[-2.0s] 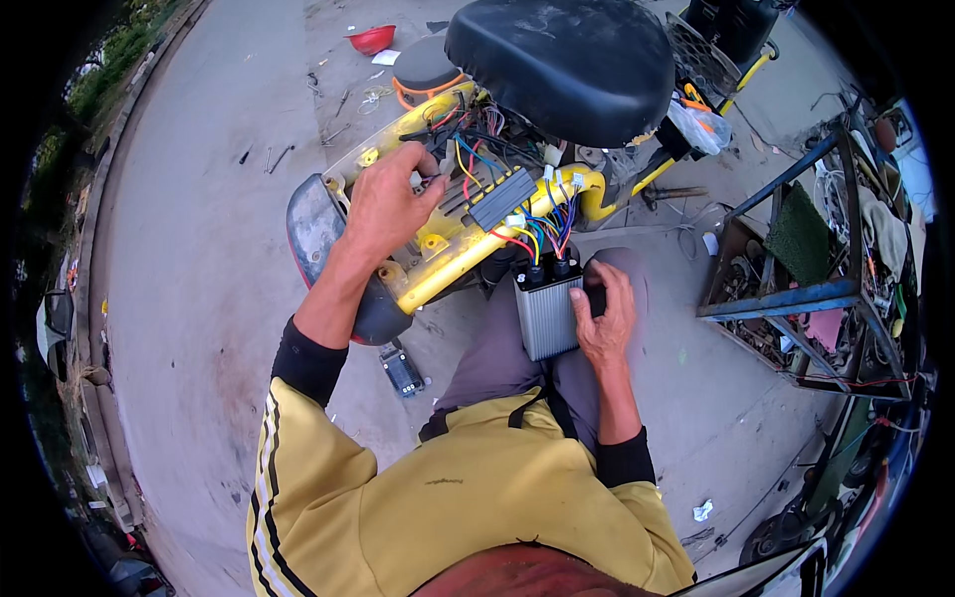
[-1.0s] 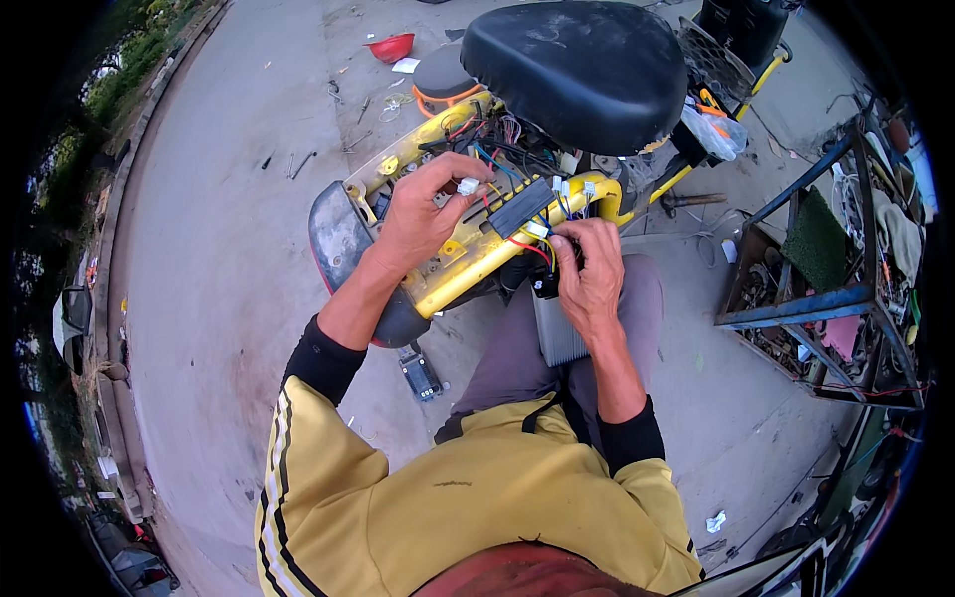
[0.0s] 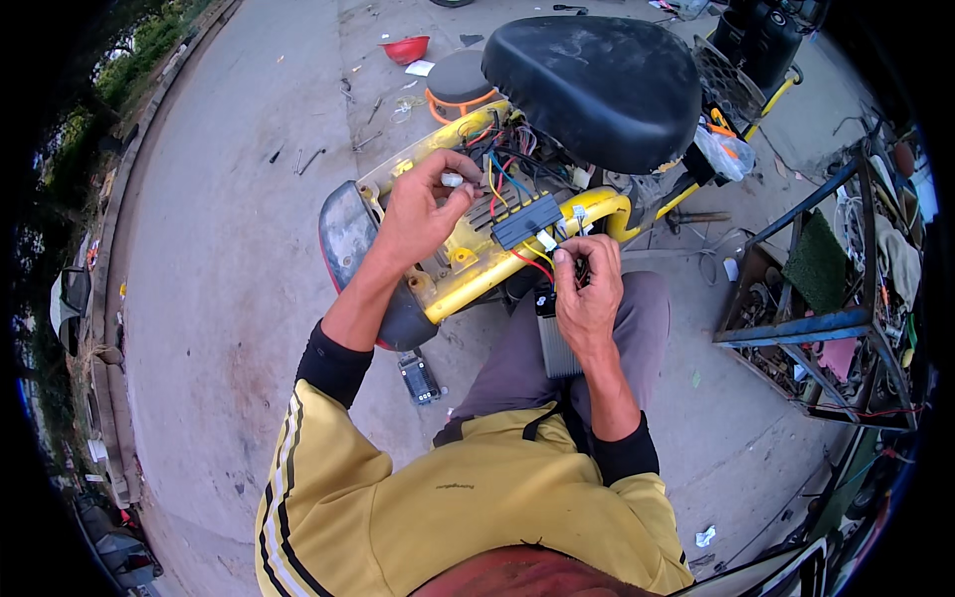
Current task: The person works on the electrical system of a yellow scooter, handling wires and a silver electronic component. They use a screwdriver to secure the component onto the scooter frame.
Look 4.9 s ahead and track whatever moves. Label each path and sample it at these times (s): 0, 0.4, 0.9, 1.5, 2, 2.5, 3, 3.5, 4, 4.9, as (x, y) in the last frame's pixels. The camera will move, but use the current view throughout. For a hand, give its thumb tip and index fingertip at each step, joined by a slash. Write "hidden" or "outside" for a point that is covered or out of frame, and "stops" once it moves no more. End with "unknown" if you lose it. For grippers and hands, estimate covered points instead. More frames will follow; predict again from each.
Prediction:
silver ribbed motor controller with colored wires: (557, 340) (557, 340) (557, 341) (556, 340) (561, 338) (601, 336) stops
white plastic plug on black cable: (452, 181) (462, 196) (475, 215) (478, 194) (456, 152) (446, 188) (429, 188) (428, 191) (437, 192) (430, 187)
left hand: (468, 192)/(476, 178) (451, 192)/(464, 185) (461, 207)/(477, 201) (483, 211)/(486, 191) (460, 164)/(469, 154) (472, 197)/(476, 176) (455, 191)/(458, 176) (451, 195)/(456, 179) (455, 197)/(462, 184) (447, 190)/(453, 176)
right hand: (562, 253)/(569, 250) (559, 253)/(566, 248) (557, 255)/(564, 247) (552, 258)/(559, 251) (565, 268)/(573, 254) (631, 279)/(649, 261) (654, 515)/(668, 524) (649, 516)/(689, 519) (670, 505)/(722, 522) (647, 453)/(717, 468)

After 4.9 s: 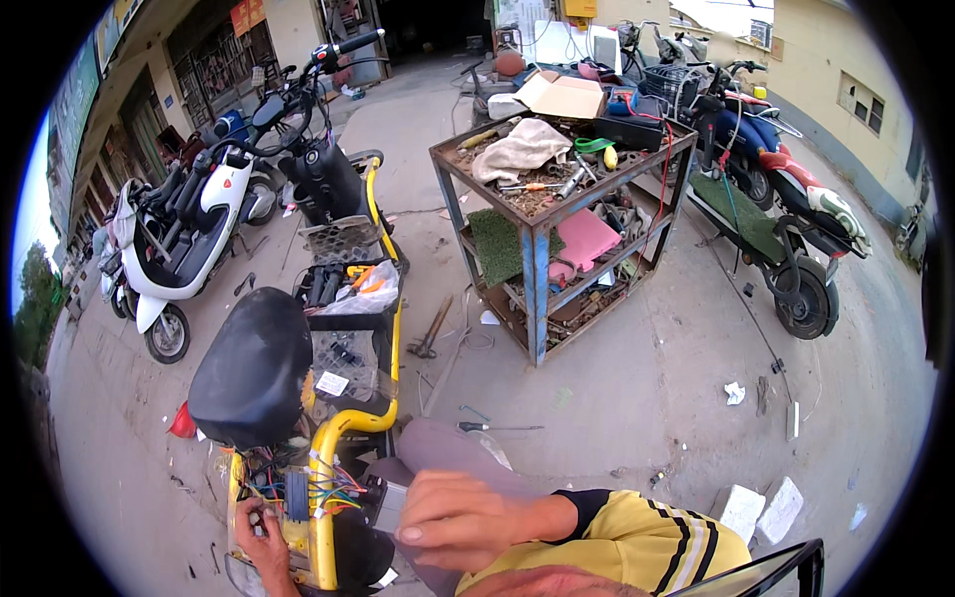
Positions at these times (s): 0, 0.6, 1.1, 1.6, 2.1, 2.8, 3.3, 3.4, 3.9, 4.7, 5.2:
silver ribbed motor controller with colored wires: (388, 506) (404, 510) stops
left hand: (264, 513)/(258, 503) (230, 510)/(227, 506) (230, 516)/(228, 512) (241, 491)/(239, 489) (246, 497)/(242, 496) outside outside outside outside outside outside
right hand: (416, 552)/(407, 534) (407, 501)/(395, 468) (424, 502)/(416, 471) (429, 529)/(404, 474) (433, 523)/(408, 475) (437, 529)/(422, 463) (450, 455)/(447, 416) (451, 458)/(448, 419) (462, 452)/(461, 413) outside outside

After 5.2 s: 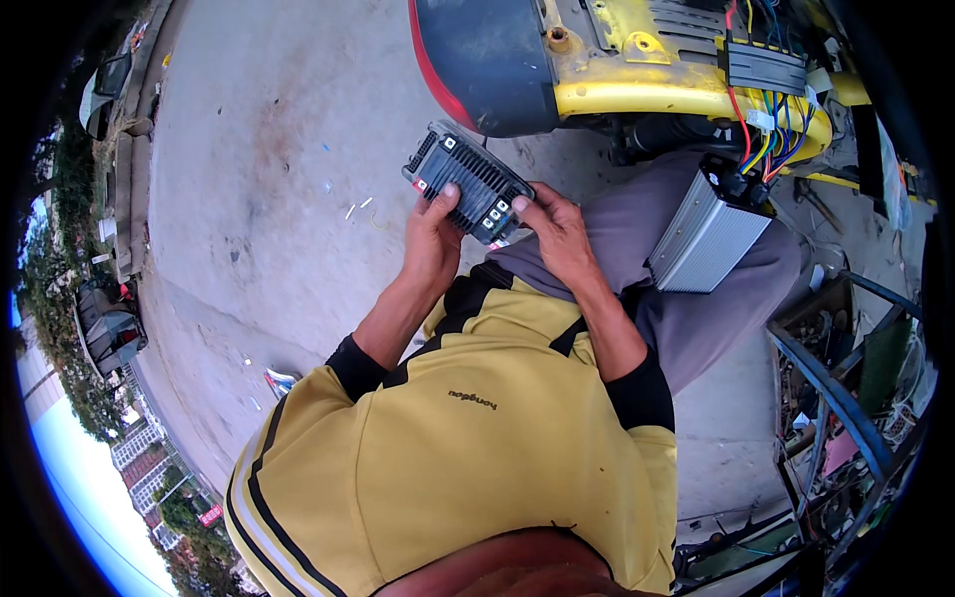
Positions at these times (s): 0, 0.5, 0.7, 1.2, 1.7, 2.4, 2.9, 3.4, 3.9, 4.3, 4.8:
black finned module with silver back plate: (469, 185) (467, 185) (466, 186) (466, 187) (466, 188) (471, 180) (468, 175) (468, 177) (480, 181) (479, 195) (471, 211)
left hand: (450, 183)/(460, 169) (449, 188)/(451, 170) (448, 188)/(447, 171) (451, 192)/(443, 171) (449, 196)/(443, 173) (446, 184)/(453, 165) (432, 175)/(462, 159) (427, 170)/(460, 154) (485, 205)/(422, 136) (500, 227)/(469, 139) (436, 220)/(451, 166)
right hand: (515, 200)/(507, 200) (534, 189)/(508, 192) (536, 187)/(509, 194) (540, 184)/(511, 192) (533, 190)/(509, 200) (536, 183)/(508, 185) (512, 209)/(502, 196) (501, 222)/(495, 201) (502, 213)/(498, 190) (496, 238)/(493, 205) (472, 269)/(484, 185)

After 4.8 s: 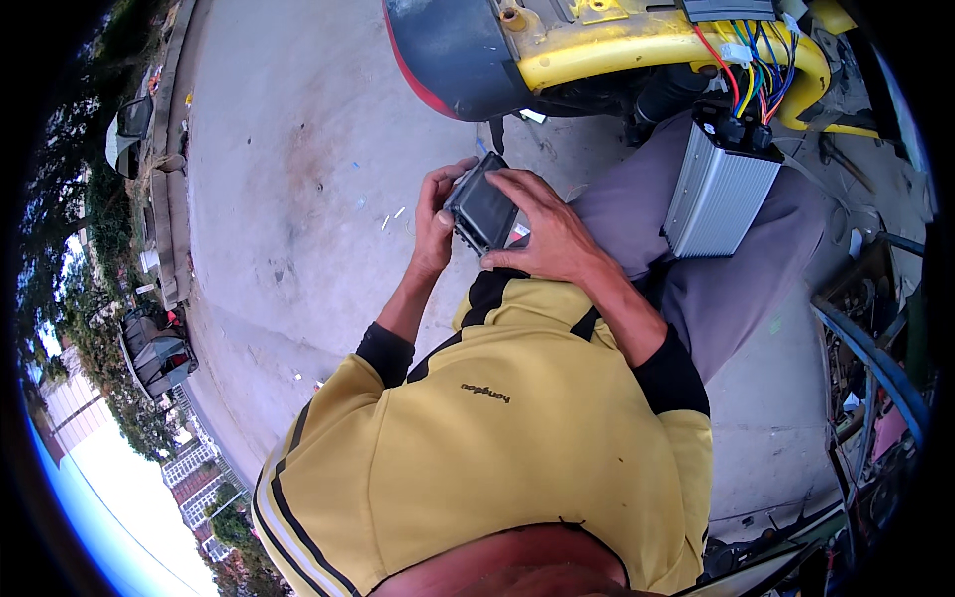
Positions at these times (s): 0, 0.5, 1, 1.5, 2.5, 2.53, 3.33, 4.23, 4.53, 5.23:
black finned module with silver back plate: (483, 204) (486, 225) (499, 211) (495, 193) (491, 202) (491, 201) (484, 201) (476, 192) (474, 182) (476, 181)
left hand: (449, 216)/(464, 166) (444, 190)/(492, 180) (491, 223)/(494, 157) (514, 219)/(462, 150) (507, 212)/(467, 169) (506, 211)/(468, 169) (416, 181)/(480, 165) (406, 174)/(473, 156) (412, 169)/(475, 151) (420, 169)/(475, 153)
right hand: (492, 262)/(494, 178) (496, 257)/(488, 176) (504, 246)/(506, 176) (500, 251)/(513, 160) (501, 255)/(510, 175) (502, 255)/(509, 176) (503, 229)/(527, 144) (529, 188)/(534, 151) (544, 178)/(541, 147) (545, 179)/(539, 149)

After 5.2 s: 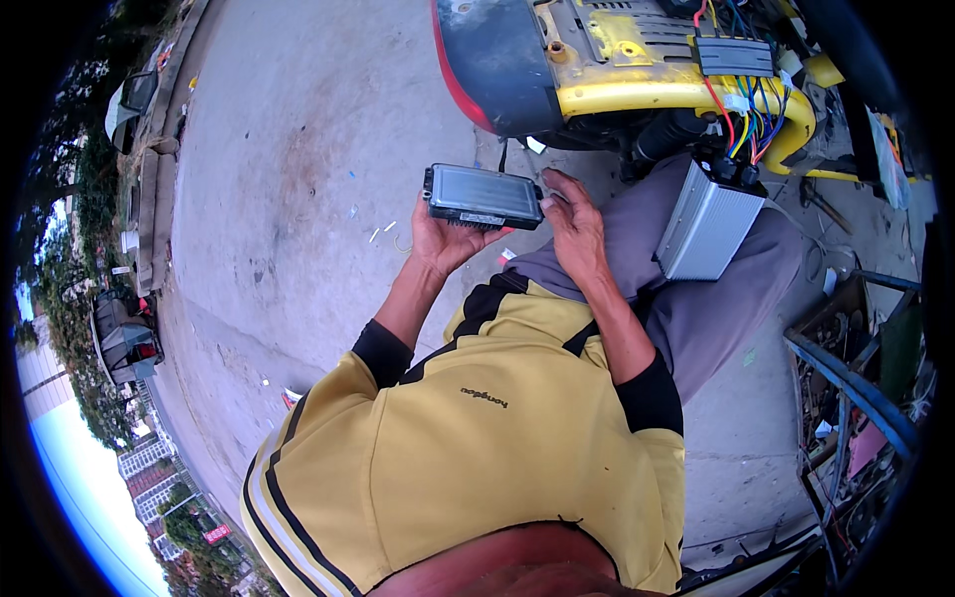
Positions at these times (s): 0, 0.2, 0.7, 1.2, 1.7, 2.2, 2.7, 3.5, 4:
black finned module with silver back plate: (483, 197) (484, 199) (488, 205) (485, 207) (504, 232) (669, 248) (769, 293) (728, 334) (709, 336)
left hand: (431, 179)/(484, 171) (429, 180)/(486, 172) (427, 181)/(491, 175) (423, 183)/(485, 176) (416, 175)/(498, 177) (584, 241)/(696, 174) (750, 257)/(789, 241) (722, 314)/(736, 316) (701, 313)/(717, 314)
right hand: (549, 202)/(547, 173) (548, 203)/(546, 174) (547, 205)/(546, 174) (544, 207)/(545, 176) (564, 235)/(582, 187) (728, 271)/(737, 232) (819, 360)/(827, 329) unknown

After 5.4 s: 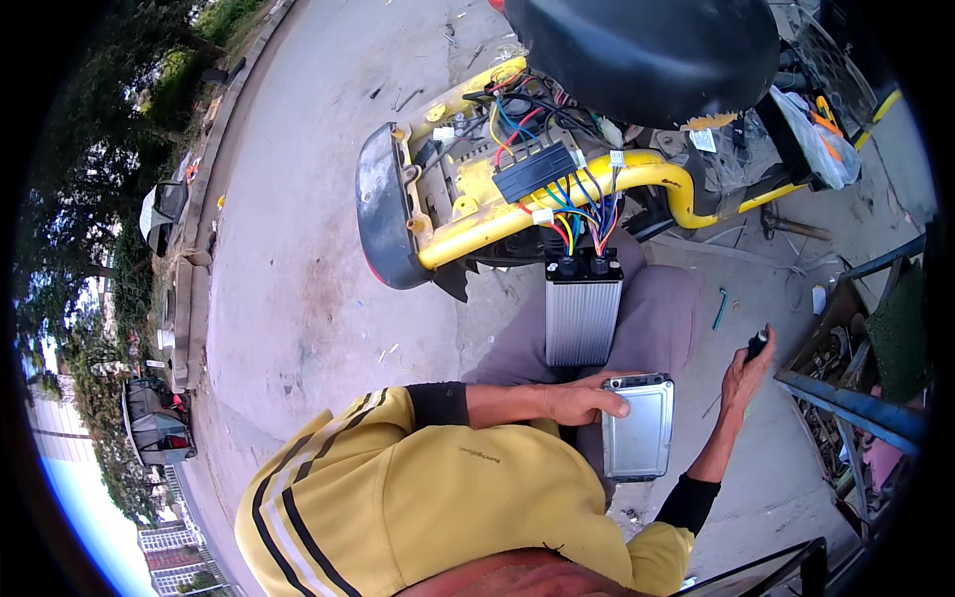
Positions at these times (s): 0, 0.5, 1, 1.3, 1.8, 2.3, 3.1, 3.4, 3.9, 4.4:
black finned module with silver back plate: (637, 427) (409, 264) (409, 221) (413, 222) (408, 228) (408, 229) (409, 231) (408, 230) (405, 235) (371, 237)
screwdriver with dark green and white handle: (752, 352) (778, 542) (205, 214) (248, 118) (262, 101) (256, 98) (268, 90) (265, 83) (227, 131) (227, 122)
left hand: (622, 414)/(658, 398) (366, 220)/(409, 195) (382, 187)/(389, 169) (390, 187)/(380, 168) (412, 193)/(396, 154) (409, 195)/(395, 156) (412, 199)/(399, 158) (410, 196)/(394, 159) (398, 198)/(382, 166) (349, 161)/(342, 116)

